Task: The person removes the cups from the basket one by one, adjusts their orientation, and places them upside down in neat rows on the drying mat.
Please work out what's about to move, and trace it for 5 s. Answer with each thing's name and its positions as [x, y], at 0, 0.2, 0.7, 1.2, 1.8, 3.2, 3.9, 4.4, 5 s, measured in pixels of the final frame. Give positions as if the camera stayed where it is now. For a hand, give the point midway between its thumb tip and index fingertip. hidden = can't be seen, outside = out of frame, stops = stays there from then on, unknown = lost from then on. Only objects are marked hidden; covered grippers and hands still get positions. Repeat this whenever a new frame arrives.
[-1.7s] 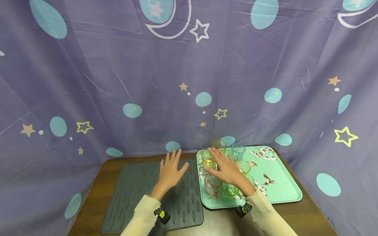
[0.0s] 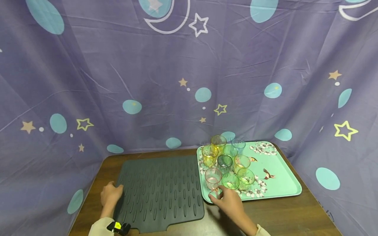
clear pink glass cup: [213, 178] [213, 178] [212, 176] [212, 177] [211, 175] [209, 176] [209, 176] [210, 174] [210, 169]
light green glass cup: [230, 182] [230, 182] [230, 182] [232, 178] [233, 174] stops
right hand: [209, 194] [209, 192] [208, 186] [208, 180] [208, 176] [203, 174] [202, 174] [203, 172] [203, 166]

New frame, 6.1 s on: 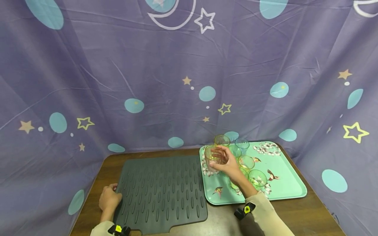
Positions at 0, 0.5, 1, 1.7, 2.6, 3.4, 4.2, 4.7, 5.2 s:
clear pink glass cup: [215, 158] [215, 153] [207, 150] [194, 148] [190, 150] [189, 155] [188, 159] stops
right hand: [209, 155] [210, 149] [201, 147] [188, 146] [182, 151] [181, 156] [183, 160] [185, 161] [185, 162]

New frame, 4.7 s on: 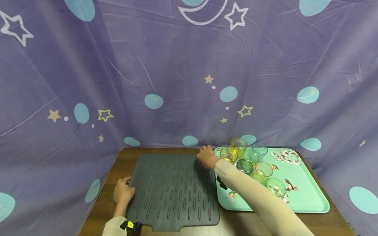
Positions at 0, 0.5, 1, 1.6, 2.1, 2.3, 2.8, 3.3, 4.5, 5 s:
right hand: [199, 161] [199, 162] [196, 160] [199, 161] [198, 161] [197, 160] [198, 158] [199, 157] [231, 156] [250, 168]

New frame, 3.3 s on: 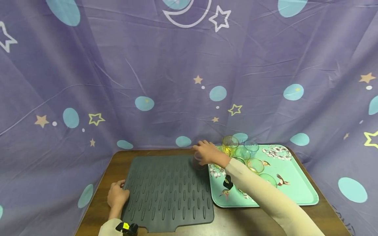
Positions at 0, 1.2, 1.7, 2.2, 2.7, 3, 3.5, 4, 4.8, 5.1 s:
right hand: [191, 157] [222, 154] [241, 165] [246, 180] [247, 186] [247, 185] [245, 180] [243, 181] [239, 181] [238, 181]

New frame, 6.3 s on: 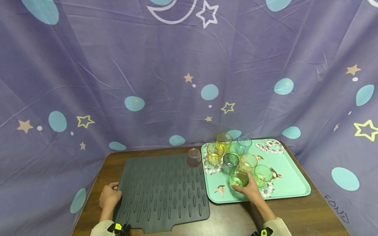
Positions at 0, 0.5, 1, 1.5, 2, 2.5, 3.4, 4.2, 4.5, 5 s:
light green glass cup: [239, 179] [238, 177] [233, 172] [227, 166] [219, 161] [214, 157] [205, 150] [196, 148] [190, 147] [179, 146]
right hand: [232, 178] [229, 177] [224, 171] [219, 166] [211, 160] [207, 157] [199, 148] [189, 147] [183, 148] [174, 147]

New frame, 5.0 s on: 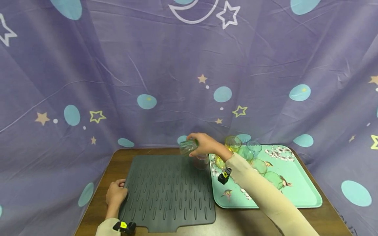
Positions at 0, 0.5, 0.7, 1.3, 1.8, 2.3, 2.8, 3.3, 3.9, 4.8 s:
light green glass cup: [189, 147] [185, 148] [185, 149] [184, 152] [185, 156] stops
right hand: [183, 147] [180, 148] [179, 149] [180, 152] [179, 155] [180, 157] [180, 157] [180, 157] [179, 156] [195, 145]

